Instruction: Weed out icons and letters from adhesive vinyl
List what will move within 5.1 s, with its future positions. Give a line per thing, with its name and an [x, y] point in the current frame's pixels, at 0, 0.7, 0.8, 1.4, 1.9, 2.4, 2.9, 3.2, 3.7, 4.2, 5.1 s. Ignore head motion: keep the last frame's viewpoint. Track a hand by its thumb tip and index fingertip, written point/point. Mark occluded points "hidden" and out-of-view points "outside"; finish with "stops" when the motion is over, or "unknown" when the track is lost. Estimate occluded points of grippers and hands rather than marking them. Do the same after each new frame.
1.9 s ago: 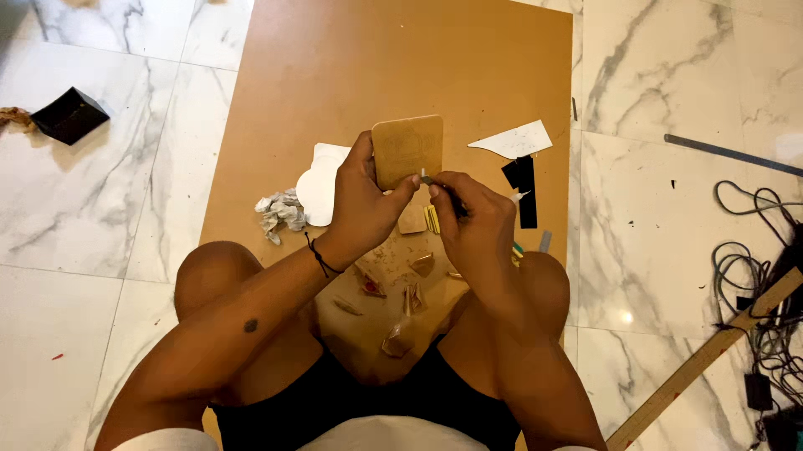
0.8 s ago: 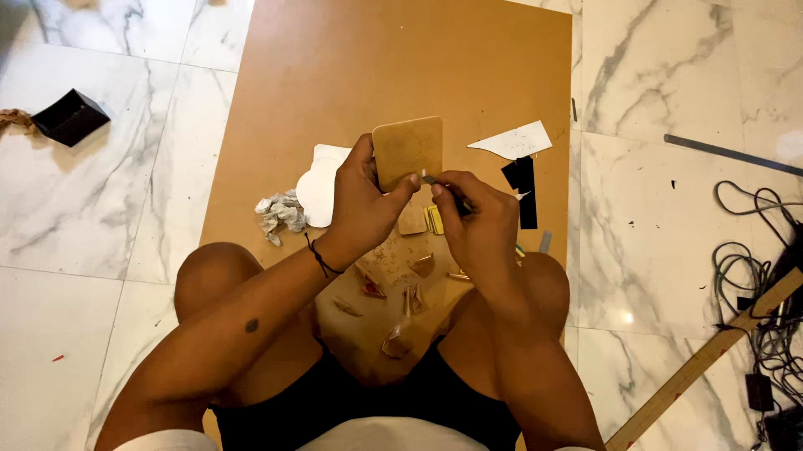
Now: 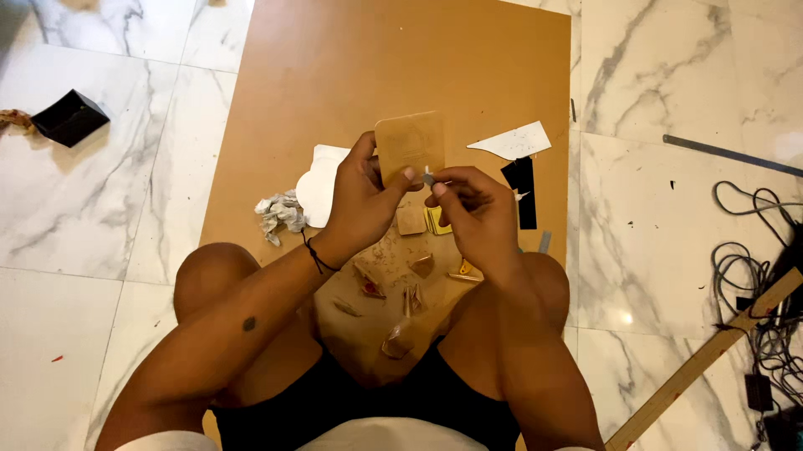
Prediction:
tan square bell sign plaque: [410, 148] [426, 160] [427, 160] [409, 144] [415, 150] [414, 151] [416, 152] [419, 150] [428, 158] [431, 158] [415, 143]
left hand: [411, 169]/[404, 140] [409, 179]/[419, 153] [408, 178]/[417, 154] [403, 170]/[401, 135] [412, 179]/[407, 139] [414, 180]/[406, 138] [415, 182]/[406, 140] [413, 174]/[414, 143] [411, 177]/[424, 153] [410, 179]/[422, 157] [402, 168]/[407, 134]

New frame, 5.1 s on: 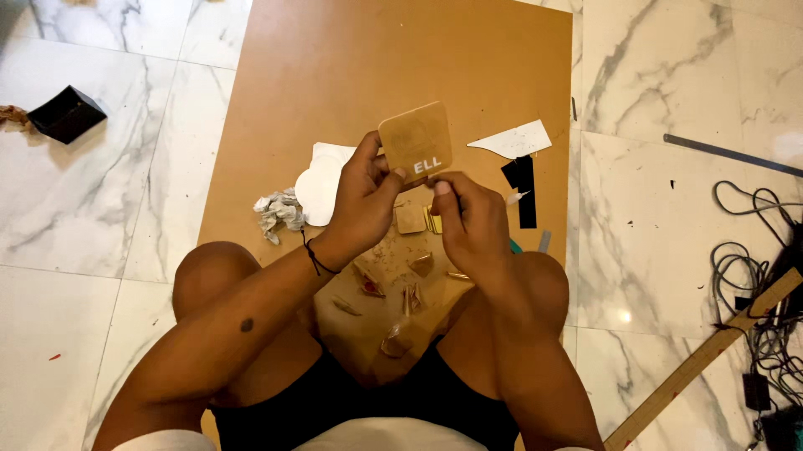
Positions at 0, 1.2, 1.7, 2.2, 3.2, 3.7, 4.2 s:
tan square bell sign plaque: [417, 143] [426, 151] [424, 153] [428, 158] [438, 158] [417, 142] [410, 151]
small craft blade with black grip: [445, 188] [448, 190] [445, 190] [442, 189] [453, 192] [453, 197] [462, 189]
left hand: [403, 168]/[409, 134] [411, 175]/[417, 138] [415, 177]/[413, 137] [416, 180]/[421, 146] [410, 180]/[431, 163] [394, 164]/[410, 141] [405, 167]/[410, 144]
right hand: [446, 184]/[428, 190] [436, 182]/[434, 186] [432, 184]/[428, 187] [431, 185]/[429, 185] [430, 186]/[429, 190] [432, 195]/[428, 201] [439, 186]/[443, 177]

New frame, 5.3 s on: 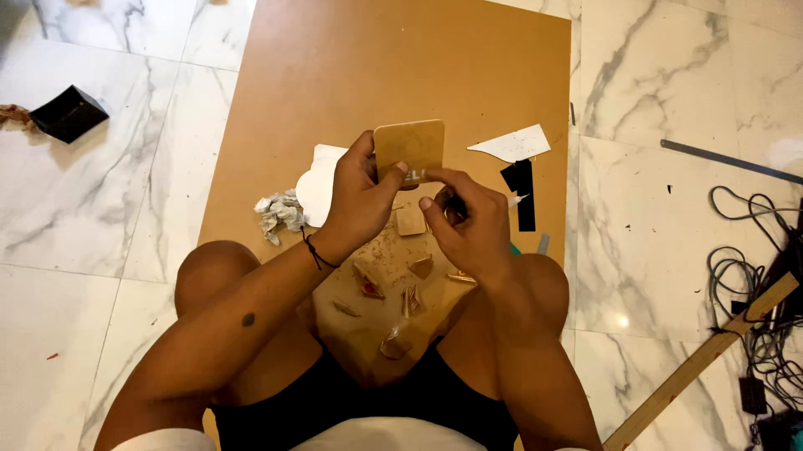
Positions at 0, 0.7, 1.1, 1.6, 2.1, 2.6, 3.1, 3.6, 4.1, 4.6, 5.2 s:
tan square bell sign plaque: [409, 153] [411, 173] [407, 177] [405, 178] [410, 179] [420, 182] [411, 177] [409, 175] [414, 177] [412, 179] [408, 181]
small craft blade with black grip: [452, 203] [458, 183] [455, 188] [451, 187] [461, 181] [464, 193] [465, 196] [462, 190] [460, 190] [457, 191] [454, 194]
left hand: [407, 169]/[408, 147] [415, 186]/[412, 163] [421, 182]/[418, 171] [424, 182]/[415, 180] [422, 181]/[420, 173] [425, 185]/[437, 178] [413, 175]/[423, 167] [410, 173]/[420, 166] [416, 179]/[426, 169] [418, 179]/[424, 171] [421, 179]/[419, 174]
right hand: [428, 197]/[426, 179] [450, 175]/[447, 170] [446, 177]/[442, 175] [444, 181]/[440, 177] [456, 178]/[454, 168] [447, 179]/[447, 184] [443, 186]/[438, 200] [456, 176]/[445, 177] [452, 173]/[446, 178] [448, 174]/[442, 180] [442, 176]/[435, 185]

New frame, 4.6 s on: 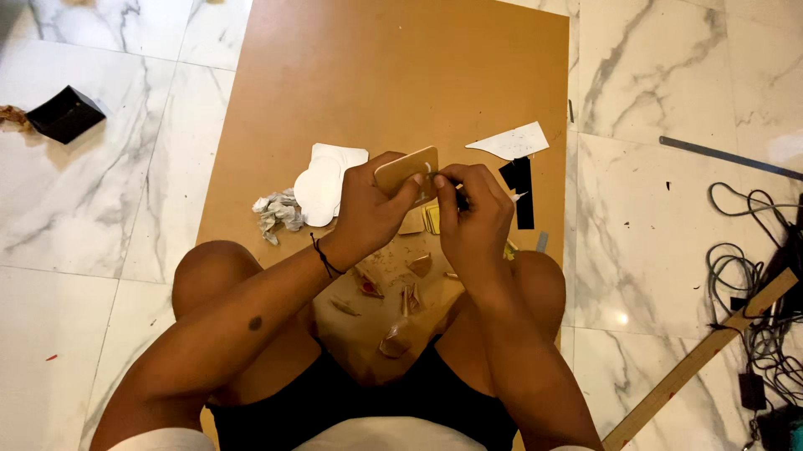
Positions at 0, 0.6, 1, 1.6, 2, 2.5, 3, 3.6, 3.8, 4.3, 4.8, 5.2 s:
left hand: [415, 178]/[421, 171] [418, 179]/[416, 173] [425, 176]/[425, 170] [415, 169]/[424, 168] [411, 180]/[431, 174] [391, 163]/[400, 146] [406, 162]/[410, 147] [413, 174]/[407, 148] [416, 177]/[405, 150] [417, 176]/[405, 147] [413, 165]/[413, 142] [407, 172]/[430, 156]

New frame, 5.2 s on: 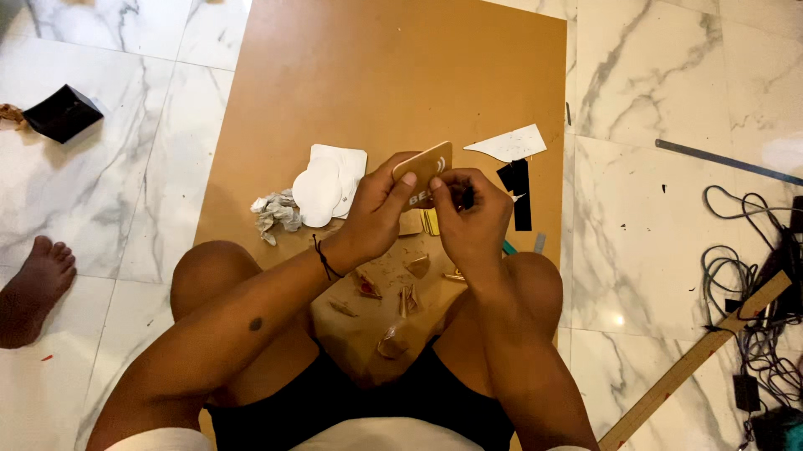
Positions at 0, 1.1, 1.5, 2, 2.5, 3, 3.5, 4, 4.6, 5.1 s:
tan square bell sign plaque: [423, 175] [417, 176] [416, 175] [417, 174] [413, 170] [408, 170] [410, 166] [422, 172] [426, 185] [427, 186]
small craft blade with black grip: [463, 195] [450, 201] [446, 204] [447, 204] [454, 204] [446, 216] [450, 210] [457, 190] stops
left hand: [406, 173]/[429, 156] [399, 164]/[422, 153] [397, 163]/[419, 153] [396, 160]/[417, 151] [393, 155]/[414, 146] [396, 158]/[410, 153] [421, 188]/[414, 146] [422, 197]/[431, 149] [417, 183]/[433, 169] [415, 181]/[431, 169]
right hand: [440, 179]/[440, 181] [434, 188]/[432, 195] [432, 192]/[428, 200] [431, 192]/[429, 199] [440, 192]/[437, 204] [421, 210]/[424, 219] [419, 204]/[426, 201] [445, 178]/[446, 168] [443, 176]/[443, 175] [441, 177]/[441, 177]

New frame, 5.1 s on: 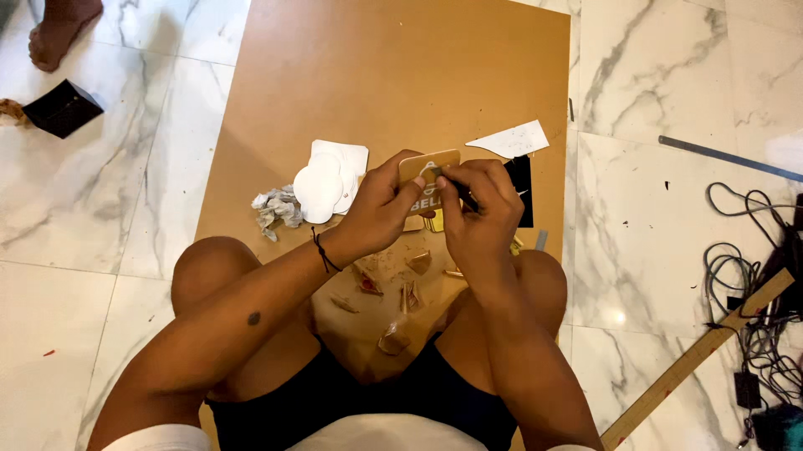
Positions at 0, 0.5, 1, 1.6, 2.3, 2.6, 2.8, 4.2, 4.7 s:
left hand: [417, 177]/[433, 165] [417, 175]/[432, 166] [413, 198]/[442, 172] [401, 184]/[417, 148] [413, 188]/[429, 160] [413, 188]/[430, 161] [414, 189]/[431, 161] [416, 182]/[430, 162] [416, 194]/[430, 167]
right hand: [443, 173]/[444, 172] [437, 173]/[436, 172] [430, 178]/[436, 175] [466, 174]/[443, 160] [441, 171]/[437, 167] [441, 170]/[439, 168] [442, 170]/[438, 167] [435, 171]/[433, 170] [433, 177]/[435, 172]

